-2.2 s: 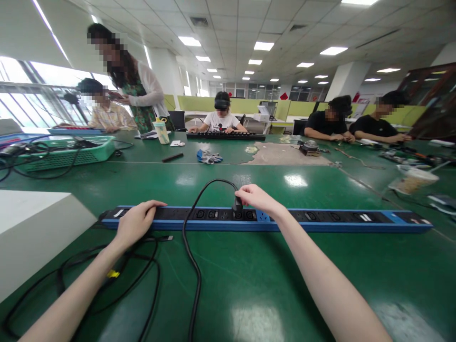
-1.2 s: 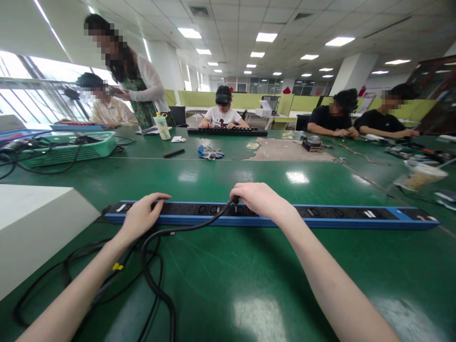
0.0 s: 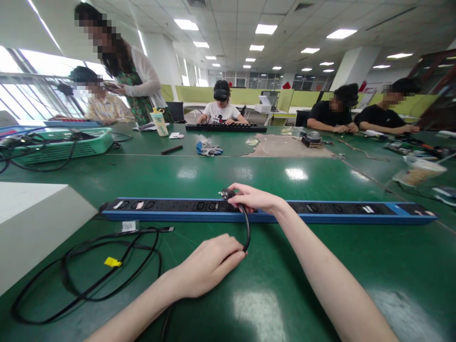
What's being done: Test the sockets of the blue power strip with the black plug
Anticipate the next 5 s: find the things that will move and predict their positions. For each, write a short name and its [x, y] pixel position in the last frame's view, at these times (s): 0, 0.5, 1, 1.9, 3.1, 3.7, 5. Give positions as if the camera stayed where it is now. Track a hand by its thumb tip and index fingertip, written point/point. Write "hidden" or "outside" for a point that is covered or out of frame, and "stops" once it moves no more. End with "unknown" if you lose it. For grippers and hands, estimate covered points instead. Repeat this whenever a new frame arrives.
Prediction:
black plug with power cord: [230, 196] [235, 182] [230, 203] [228, 203] [223, 206] [223, 205] [266, 185]
left hand: [242, 251]/[243, 256] [209, 220]/[216, 202] stops
right hand: [230, 202]/[228, 199] [238, 183]/[235, 191] [229, 196]/[232, 195] [226, 197]/[229, 197] [221, 200]/[223, 200] [222, 200]/[224, 199] [266, 184]/[268, 181]

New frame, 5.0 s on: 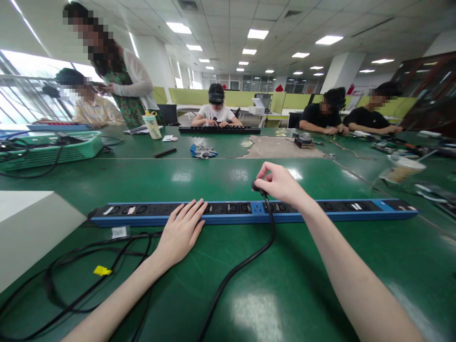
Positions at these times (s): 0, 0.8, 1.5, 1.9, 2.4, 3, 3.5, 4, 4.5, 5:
black plug with power cord: [259, 186] [264, 204] [260, 205] [261, 207] [262, 207] [261, 207] [260, 207] [263, 210] [262, 207] [332, 174]
left hand: [203, 223]/[211, 204] [205, 223]/[212, 204] [251, 221]/[252, 203] [259, 218]/[256, 201] stops
right hand: [258, 185]/[260, 182] [260, 202]/[263, 202] [257, 203]/[260, 202] [258, 202]/[260, 201] [260, 203]/[260, 201] [258, 201]/[260, 203] [259, 203]/[261, 202] [261, 201]/[260, 200] [260, 199]/[262, 200] [335, 173]/[337, 172]

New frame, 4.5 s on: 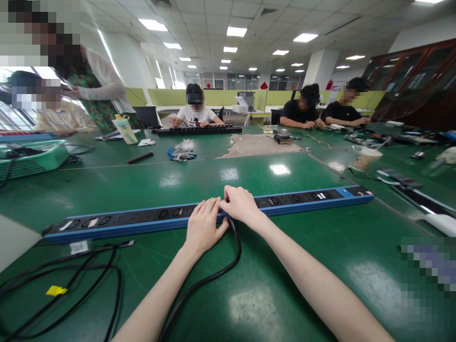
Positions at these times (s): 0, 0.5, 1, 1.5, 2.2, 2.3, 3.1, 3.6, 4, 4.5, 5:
black plug with power cord: [227, 206] [281, 169] [269, 198] [267, 201] [268, 202] [267, 201] [267, 202] [267, 202] [267, 201] [312, 161] [315, 176]
right hand: [225, 199]/[228, 200] [282, 169]/[287, 167] [271, 196]/[272, 193] [267, 201]/[267, 198] [267, 197]/[268, 201] [269, 196]/[269, 199] [264, 200]/[265, 197] [264, 199]/[264, 197] [264, 200]/[266, 197] [313, 161]/[314, 159] [316, 177]/[314, 171]

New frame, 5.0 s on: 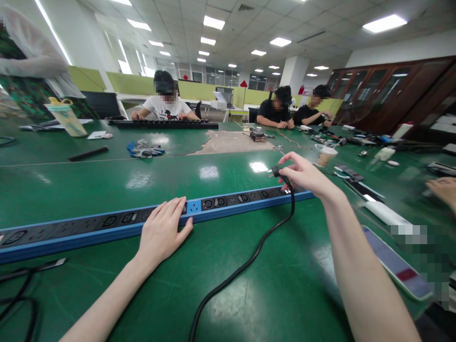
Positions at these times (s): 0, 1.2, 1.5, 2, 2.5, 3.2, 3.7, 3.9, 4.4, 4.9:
black plug with power cord: [278, 171] [259, 185] [258, 182] [257, 184] [257, 182] [254, 184] stops
right hand: [278, 172]/[278, 167] [257, 185]/[258, 183] [254, 181]/[256, 177] [254, 182]/[256, 178] [255, 182]/[258, 179] [252, 183]/[253, 179] [251, 186]/[259, 189] stops

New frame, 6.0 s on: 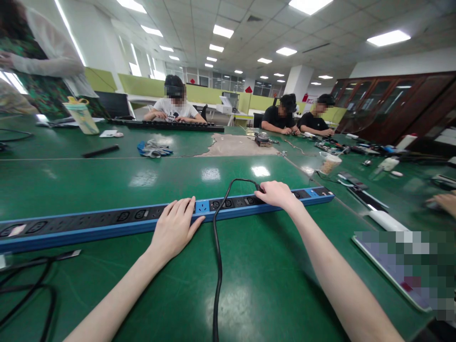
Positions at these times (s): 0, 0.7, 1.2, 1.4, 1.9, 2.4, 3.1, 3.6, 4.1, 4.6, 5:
black plug with power cord: [261, 191] [262, 190] [268, 179] [280, 180] [288, 189] [302, 188] [285, 193] [286, 192] [284, 195] stops
left hand: [202, 219]/[199, 199] [203, 219]/[200, 198] [203, 219]/[200, 199] [204, 219]/[199, 198] [204, 219]/[198, 198] [204, 220]/[199, 198] [204, 220]/[201, 198] [254, 217]/[261, 200] [263, 219]/[271, 199] stops
right hand: [257, 191]/[264, 194] [260, 188]/[265, 193] [268, 179]/[274, 182] [281, 182]/[280, 183] [291, 185]/[288, 185] [303, 189]/[301, 187] [286, 192]/[285, 189] [286, 192]/[286, 190] [284, 191]/[290, 193] [279, 193]/[287, 198] [280, 194]/[288, 199]

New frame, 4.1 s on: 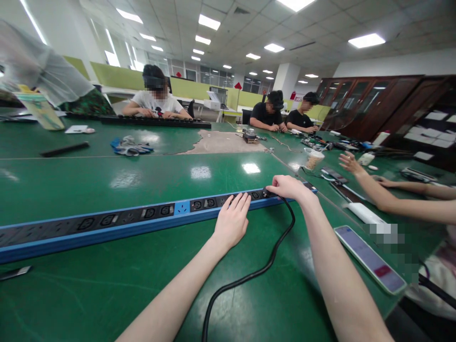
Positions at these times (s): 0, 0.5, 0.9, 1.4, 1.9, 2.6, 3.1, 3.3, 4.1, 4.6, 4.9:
black plug with power cord: [269, 191] [266, 192] [266, 192] [266, 192] [268, 192] [269, 192] [269, 192] [269, 192] [304, 183] [299, 187] [298, 186]
right hand: [268, 187]/[274, 190] [263, 189]/[271, 194] [264, 190]/[272, 196] [263, 190]/[272, 194] [263, 191]/[272, 194] [263, 190]/[272, 195] [264, 190]/[272, 195] [265, 189]/[272, 194] [305, 181]/[308, 183] [292, 186]/[298, 185] [291, 187]/[296, 186]

